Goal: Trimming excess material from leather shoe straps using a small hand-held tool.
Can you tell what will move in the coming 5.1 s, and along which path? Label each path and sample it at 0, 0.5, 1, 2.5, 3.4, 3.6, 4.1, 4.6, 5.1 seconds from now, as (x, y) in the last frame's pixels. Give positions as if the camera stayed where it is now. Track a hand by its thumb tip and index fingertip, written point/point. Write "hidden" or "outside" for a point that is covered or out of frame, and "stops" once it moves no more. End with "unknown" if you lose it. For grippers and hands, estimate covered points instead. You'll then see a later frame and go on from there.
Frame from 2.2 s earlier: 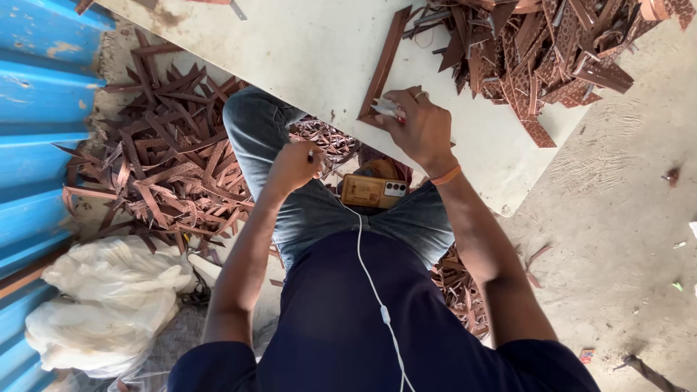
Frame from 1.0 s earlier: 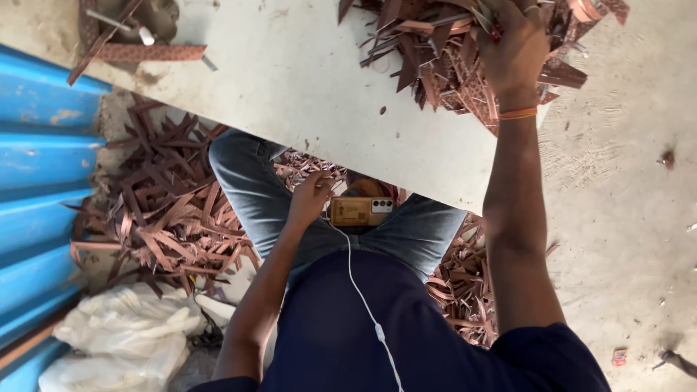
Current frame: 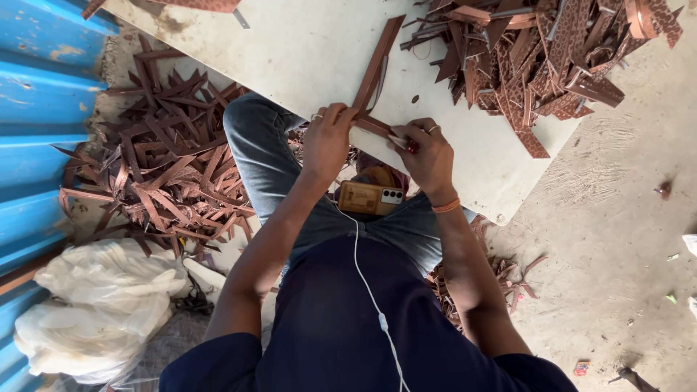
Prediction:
small red-handled thread snips: (404, 144) (399, 107) (399, 128) (389, 125) (387, 121) (383, 120) stops
left hand: (350, 123)/(354, 112) (367, 121)/(362, 109) (359, 117)/(360, 111) (363, 109)/(363, 111) (361, 112)/(362, 111) stops
right hand: (389, 142)/(396, 128) (386, 102)/(393, 104) (379, 127)/(387, 111) (384, 124)/(388, 114) (385, 123)/(387, 114) (377, 120)/(384, 114) (377, 122)/(387, 120) (382, 121)/(387, 115) (378, 117)/(386, 115)

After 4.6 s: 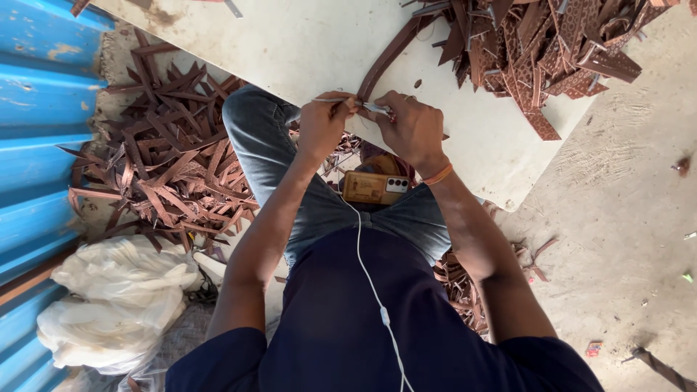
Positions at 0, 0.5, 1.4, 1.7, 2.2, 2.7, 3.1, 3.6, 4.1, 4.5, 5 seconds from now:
small red-handled thread snips: (380, 109) (376, 107) (377, 110) (371, 109) (372, 107) (367, 104) (364, 106) (363, 106) (366, 107) stops
left hand: (351, 100)/(355, 98) (353, 105)/(357, 101) (347, 102)/(349, 100) (345, 102)/(346, 106) (339, 101)/(341, 101) (332, 97)/(338, 102) (337, 103)/(341, 102) (334, 106)/(338, 101) (341, 109)/(342, 109) (332, 90)/(337, 100) (328, 89)/(334, 98)
right hand: (377, 111)/(382, 105) (373, 106)/(381, 104) (374, 111)/(377, 103) (362, 111)/(372, 107) (368, 109)/(374, 104) (362, 105)/(372, 101) (357, 107)/(372, 102) (355, 109)/(372, 103) (362, 106)/(376, 101) (358, 114)/(375, 105) (359, 112)/(375, 107)

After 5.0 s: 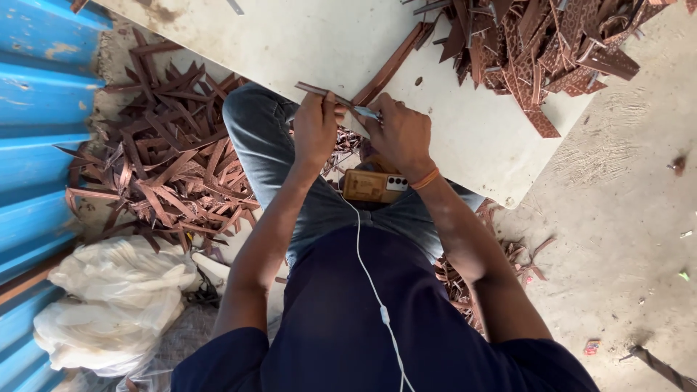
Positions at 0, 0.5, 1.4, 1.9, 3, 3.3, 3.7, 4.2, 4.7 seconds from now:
small red-handled thread snips: (369, 113) (370, 109) (266, 190) (405, 127) (444, 136) (436, 145) (436, 137) (430, 136) (425, 135)
left hand: (331, 91)/(337, 100) (346, 105)/(347, 109) (291, 142)/(296, 126) (334, 151)/(335, 146) (357, 155)/(357, 154) (361, 159)/(360, 149) (351, 155)/(345, 153) (350, 155)/(347, 153) (351, 158)/(345, 158)
right hand: (362, 114)/(377, 109) (362, 110)/(378, 107) (266, 184)/(243, 156) (386, 120)/(383, 121) (437, 134)/(424, 131) (426, 142)/(416, 138) (425, 130)/(414, 125) (418, 125)/(406, 122) (411, 126)/(401, 125)

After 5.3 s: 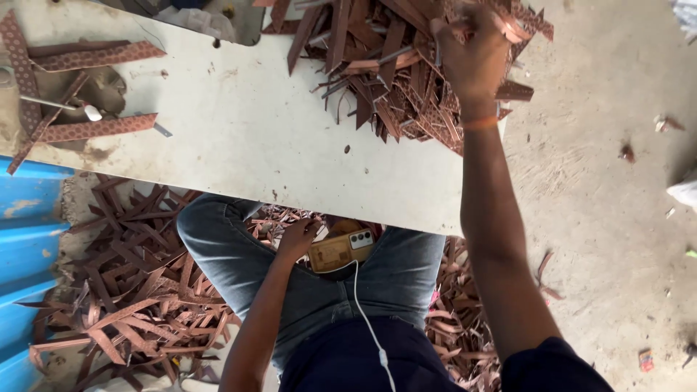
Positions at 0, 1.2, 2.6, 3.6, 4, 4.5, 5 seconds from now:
small red-handled thread snips: (463, 29) (442, 209) (352, 192) (345, 187) (351, 191) (342, 187) (353, 192)
V-shaped brown leather strap: hidden (314, 188) (323, 177) (327, 177) stops
left hand: (320, 224)/(315, 223) (307, 205)/(308, 174) (321, 186)/(321, 181) (328, 185)/(326, 179) (321, 182)/(319, 180) stops
right hand: (453, 18)/(456, 18) (426, 202)/(417, 198) (334, 192)/(334, 186) (340, 186)/(341, 178) (347, 189)/(345, 178) (344, 188)/(341, 179) (345, 191)/(345, 183)

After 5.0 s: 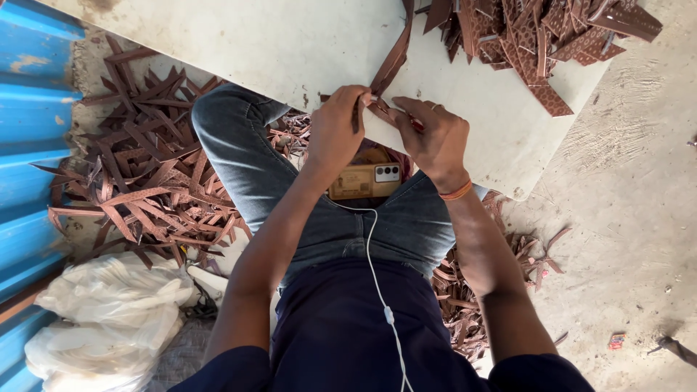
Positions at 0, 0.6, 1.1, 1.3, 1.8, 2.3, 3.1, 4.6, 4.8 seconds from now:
small red-handled thread snips: (405, 114) (389, 106) (398, 108) (397, 108) (387, 109) (396, 111) (387, 113) (389, 130) (388, 130)
V-shaped brown leather strap: (376, 95) (376, 96) (380, 93) (375, 97) (376, 96) (377, 95) (374, 96) (353, 116) (347, 111)
thin leather offcut strip: hidden hidden hidden hidden hidden hidden hidden (177, 161) (260, 150)
left hand: (365, 97)/(365, 93) (364, 90)/(365, 92) (373, 116)/(375, 104) (358, 98)/(360, 96) (359, 90)/(361, 98) (364, 109)/(366, 102) (354, 121)/(357, 103) (174, 157)/(196, 145) (259, 146)/(275, 153)
right hand: (396, 110)/(399, 101) (395, 110)/(395, 101) (396, 105)/(397, 96) (398, 104)/(399, 98) (388, 109)/(392, 108) (387, 108)/(393, 103) (378, 111)/(383, 103) (382, 133)/(398, 118) (373, 134)/(388, 122)

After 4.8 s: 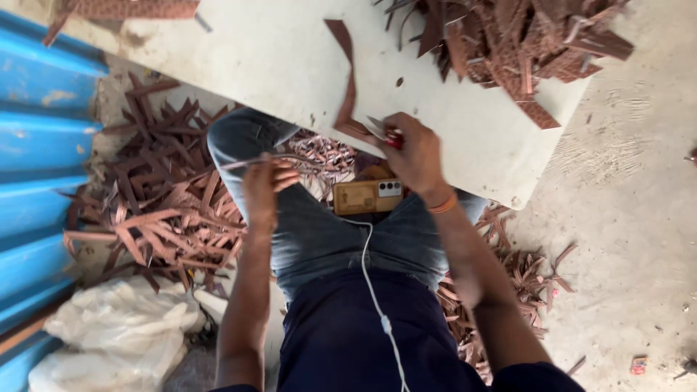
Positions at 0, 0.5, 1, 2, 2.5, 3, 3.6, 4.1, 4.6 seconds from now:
small red-handled thread snips: (386, 134) (421, 132) (451, 113) (446, 123) (406, 113) (415, 108) (416, 123) (397, 119) (392, 116)
V-shaped brown leather strap: hidden hidden hidden (361, 76) (358, 96) (375, 101) (377, 106) stops
left hand: (265, 156)/(281, 163) (333, 152)/(332, 150) outside (358, 93)/(360, 76) (360, 111)/(357, 97) (372, 114)/(371, 108) (374, 111)/(371, 108) (370, 109)/(367, 108) (379, 111)/(372, 111)
right hand: (371, 138)/(385, 127) (419, 108)/(409, 105) (440, 106)/(426, 107) (433, 110)/(431, 108) (400, 112)/(404, 104) (407, 108)/(411, 92) (403, 119)/(414, 115) (396, 122)/(400, 109) (392, 117)/(395, 109)

